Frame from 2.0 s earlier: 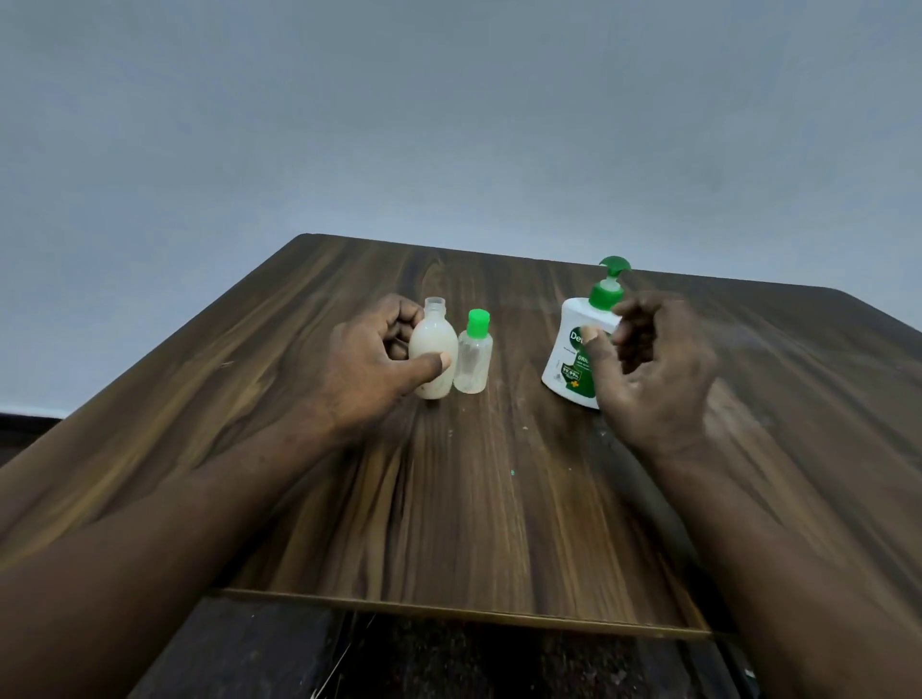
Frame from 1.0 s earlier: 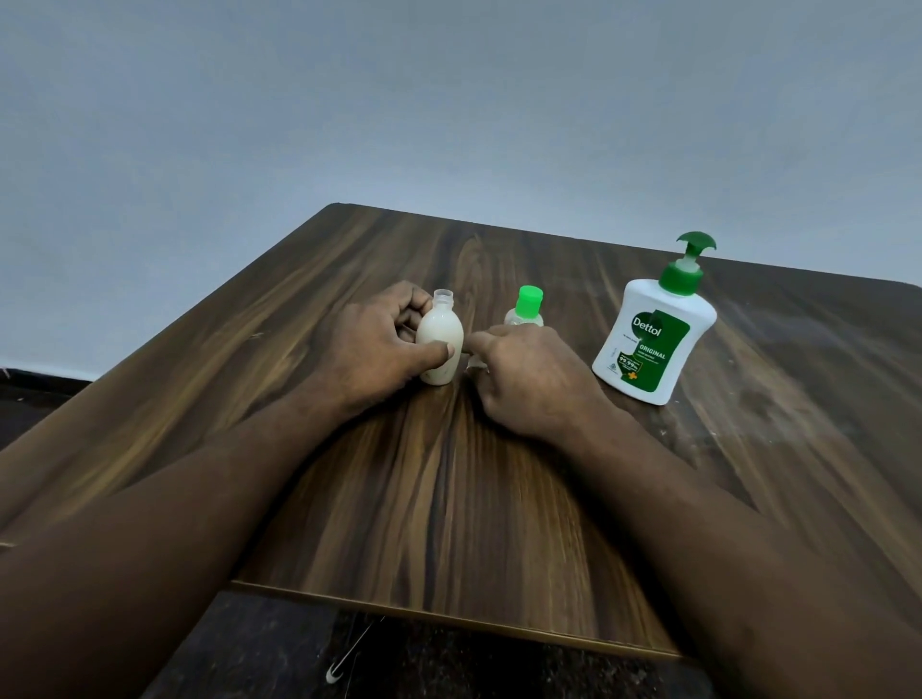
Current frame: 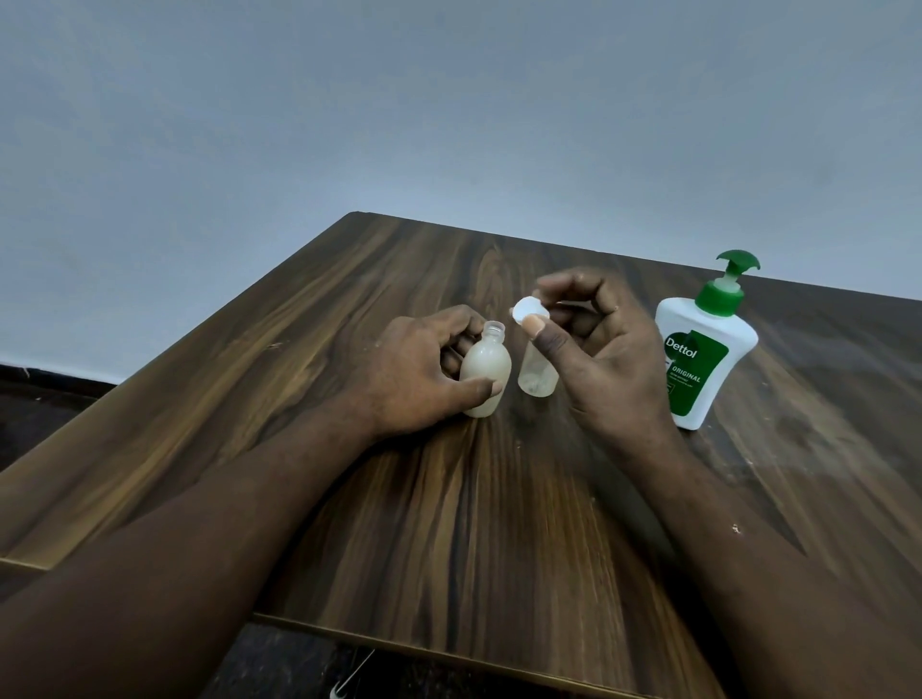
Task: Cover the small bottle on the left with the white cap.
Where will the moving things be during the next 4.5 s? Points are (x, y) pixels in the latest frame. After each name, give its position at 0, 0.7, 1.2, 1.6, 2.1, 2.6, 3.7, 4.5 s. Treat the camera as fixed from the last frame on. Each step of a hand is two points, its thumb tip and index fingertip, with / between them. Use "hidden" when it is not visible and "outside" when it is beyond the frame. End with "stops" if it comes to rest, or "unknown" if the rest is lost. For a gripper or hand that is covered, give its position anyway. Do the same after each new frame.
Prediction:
white bottle cap: (529, 311) (501, 327) (502, 328) (505, 330) (509, 332) (504, 329) (498, 330) (510, 330)
left hand: (497, 384)/(490, 342) (506, 385)/(500, 351) (502, 385)/(502, 351) (505, 386)/(498, 360) (505, 386)/(493, 368) (505, 387)/(489, 361) (504, 378)/(497, 355) (510, 381)/(488, 373)
right hand: (530, 321)/(541, 292) (509, 329)/(514, 314) (506, 334)/(518, 319) (502, 344)/(510, 304) (491, 348)/(513, 295) (497, 338)/(515, 302) (506, 344)/(501, 316) (506, 337)/(503, 305)

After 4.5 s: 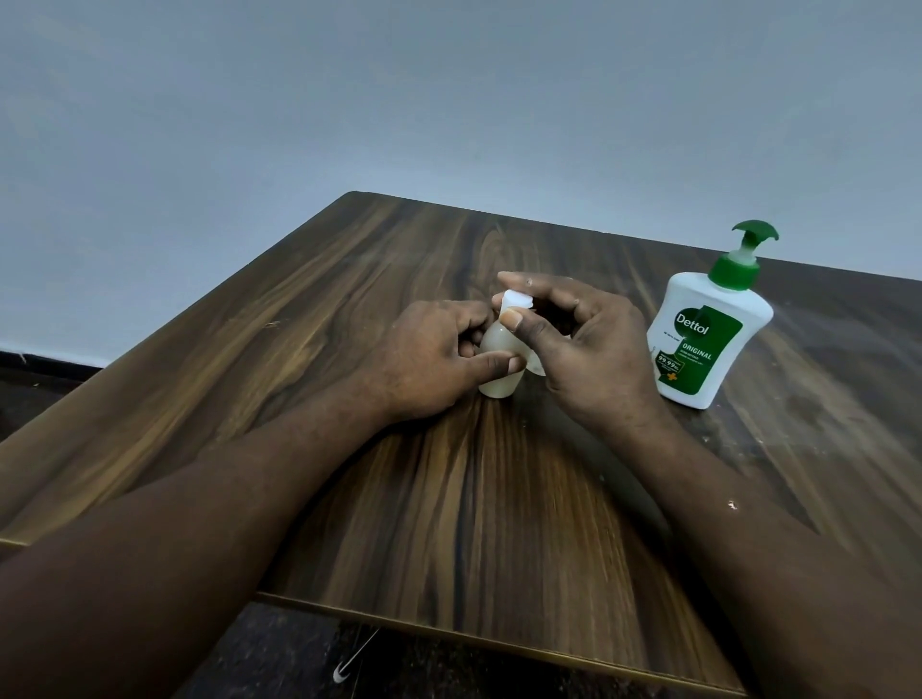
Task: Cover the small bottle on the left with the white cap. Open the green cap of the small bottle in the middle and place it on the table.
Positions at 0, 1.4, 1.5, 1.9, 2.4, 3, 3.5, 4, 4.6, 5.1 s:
small oval bottle of cream liquid: (501, 350) (488, 325) (489, 325) (487, 327) (488, 325) (488, 315) stops
white bottle cap: (516, 304) (496, 283) stops
small clear bottle: (536, 362) (536, 362) (536, 362) (558, 336) (564, 340) (604, 359) (636, 370) (622, 364) (606, 357) (609, 355)
green bottle cap: (569, 300) (569, 300) (569, 300) (575, 290) (579, 295) (625, 310) (672, 320) (668, 312) (645, 308) (646, 306)
left hand: (516, 358)/(493, 350) (491, 330)/(485, 293) (493, 331)/(485, 292) (492, 341)/(482, 296) (496, 355)/(479, 278) (563, 387)/(559, 343) (591, 374)/(574, 347) (608, 392)/(569, 349) (599, 389)/(565, 354) (601, 386)/(565, 357)
right hand: (512, 312)/(508, 279) (559, 286)/(591, 244) (547, 298)/(585, 249) (526, 334)/(572, 257) (526, 344)/(564, 271) (569, 367)/(574, 293) (575, 341)/(606, 272) (570, 319)/(603, 314) (584, 325)/(594, 301) (577, 321)/(599, 285)

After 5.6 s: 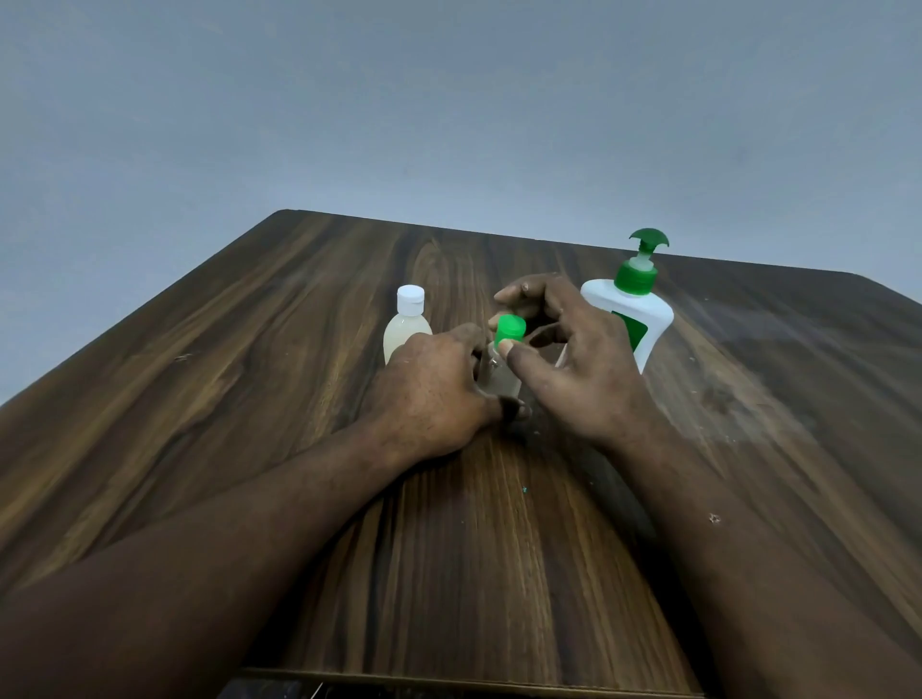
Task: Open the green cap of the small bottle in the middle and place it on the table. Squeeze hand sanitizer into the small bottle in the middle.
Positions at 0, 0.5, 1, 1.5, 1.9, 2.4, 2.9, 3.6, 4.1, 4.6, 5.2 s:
small clear bottle: (500, 372) (500, 374) (501, 374) (502, 374) (503, 373) (502, 374) (501, 365) (515, 353) (517, 367) (513, 379) (519, 372)
green bottle cap: (510, 329) (511, 327) (513, 325) (512, 327) (516, 324) (516, 323) (551, 286) (655, 275) (687, 367) (681, 385) hidden
Dettol pump bottle: (632, 324) (632, 324) (632, 324) (632, 324) (632, 324) (632, 324) (632, 324) (632, 324) (632, 324) (632, 324) (610, 332)
left hand: (527, 401)/(485, 374) (529, 400)/(486, 372) (526, 398)/(489, 364) (527, 403)/(486, 367) (526, 399)/(484, 362) (527, 402)/(484, 368) (534, 396)/(485, 360) (557, 385)/(503, 343) (556, 398)/(506, 357) (546, 410)/(504, 369) (556, 401)/(511, 363)
right hand: (505, 341)/(506, 298) (506, 338)/(509, 296) (500, 333)/(507, 292) (515, 334)/(501, 300) (496, 332)/(513, 314) (503, 334)/(508, 311) (543, 290)/(569, 279) (647, 286)/(660, 259) (685, 366)/(707, 342) (669, 387)/(687, 352) (590, 313)/(644, 212)

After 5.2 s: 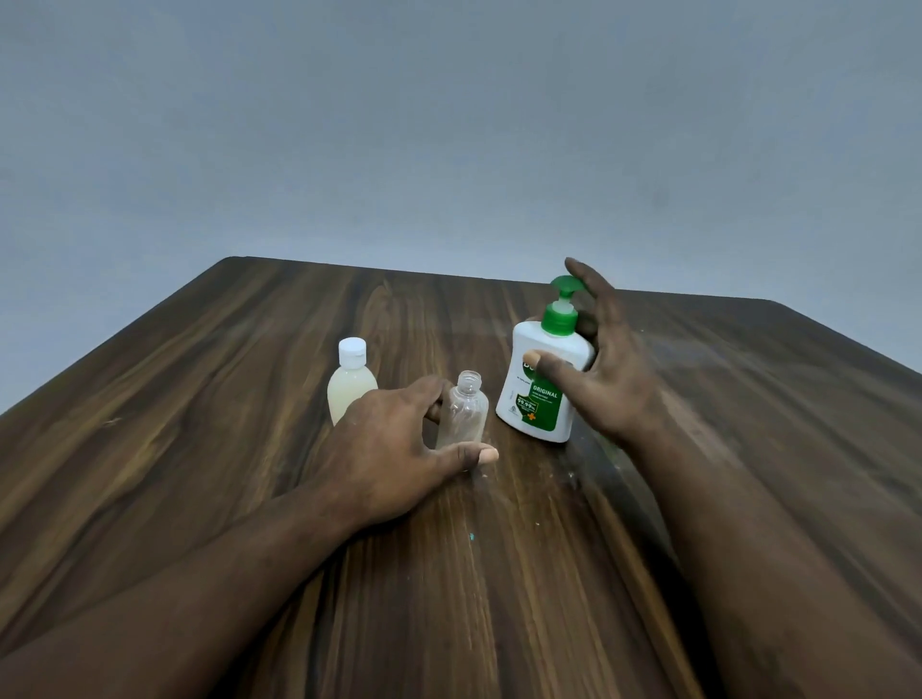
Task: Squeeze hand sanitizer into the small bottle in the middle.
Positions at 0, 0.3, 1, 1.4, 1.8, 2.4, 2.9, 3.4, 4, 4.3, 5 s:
small clear bottle: (462, 417) (490, 404) (530, 346) (532, 339) (523, 339) (523, 342) (518, 345) (523, 343) stops
left hand: (498, 444)/(457, 408) (528, 428)/(491, 392) (552, 341)/(528, 326) (543, 335)/(519, 324) (522, 334)/(516, 341) (511, 325)/(524, 351) (506, 317)/(521, 341) (507, 336)/(527, 349) (496, 340)/(528, 350) (518, 338)/(520, 345) (512, 343)/(521, 354)
right hand: (528, 355)/(569, 262) (512, 364)/(564, 262) (528, 367)/(569, 265) (524, 367)/(566, 263) (518, 368)/(561, 266) (523, 365)/(559, 265) (521, 365)/(552, 275) (521, 367)/(561, 260) (529, 371)/(545, 276) (514, 363)/(555, 268) (522, 364)/(544, 277)

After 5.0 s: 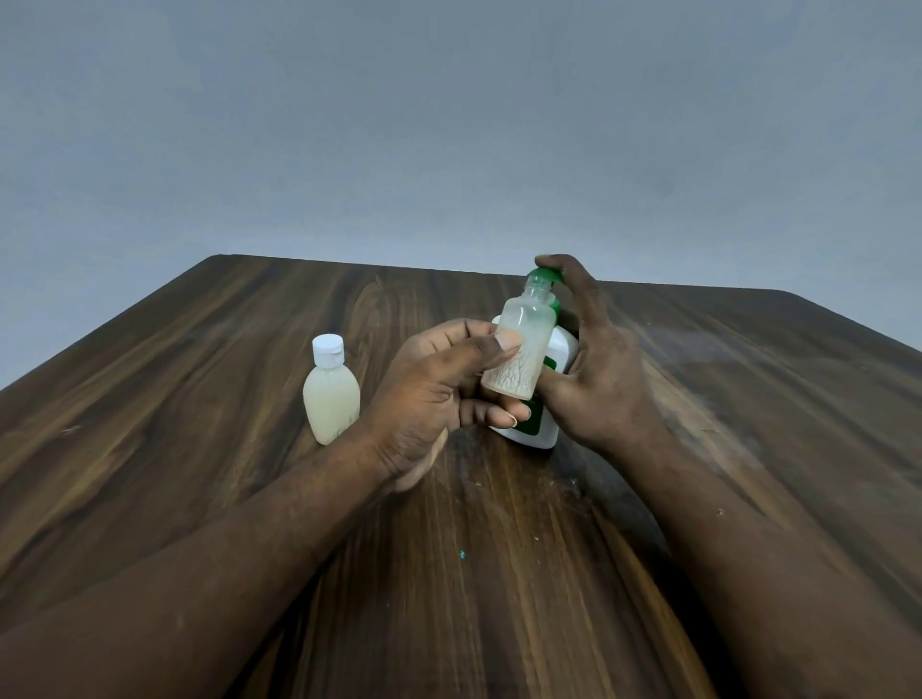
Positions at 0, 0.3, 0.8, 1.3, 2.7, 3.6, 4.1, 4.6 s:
left hand: (505, 336)/(516, 349) (495, 329)/(518, 344) (497, 332)/(518, 346) (502, 335)/(523, 352) (500, 332)/(536, 353) (517, 338)/(529, 351) (506, 332)/(524, 345) (502, 326)/(520, 344)

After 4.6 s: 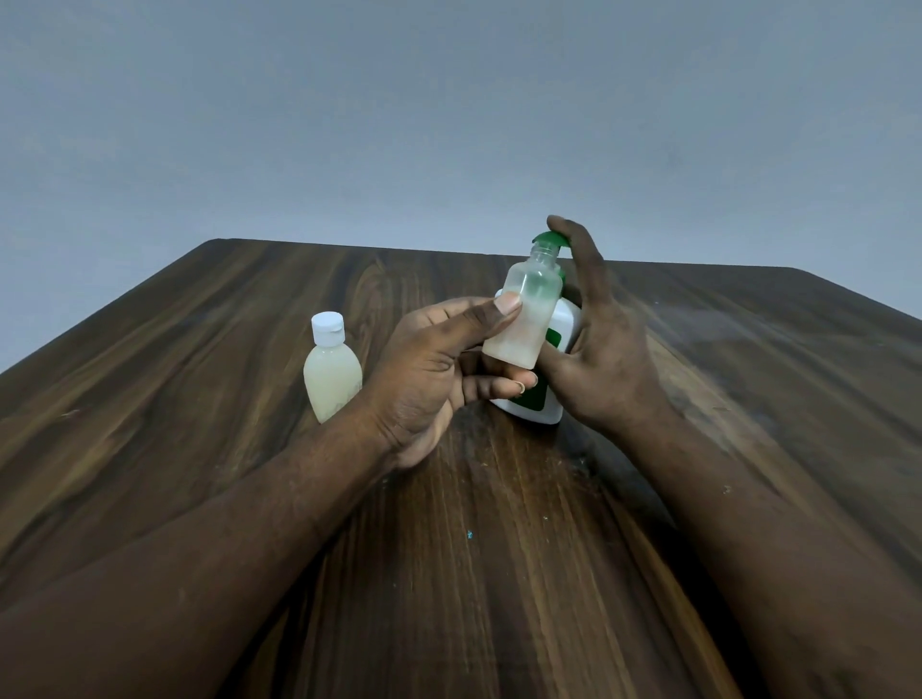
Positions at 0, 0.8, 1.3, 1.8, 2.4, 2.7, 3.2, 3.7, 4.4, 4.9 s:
left hand: (508, 299)/(526, 319) (509, 298)/(532, 320) (498, 277)/(521, 303) (499, 289)/(524, 311) (501, 288)/(521, 313) (503, 286)/(523, 311) (504, 296)/(524, 310) (532, 320)/(522, 309) (559, 326)/(509, 304) (553, 321)/(508, 300)

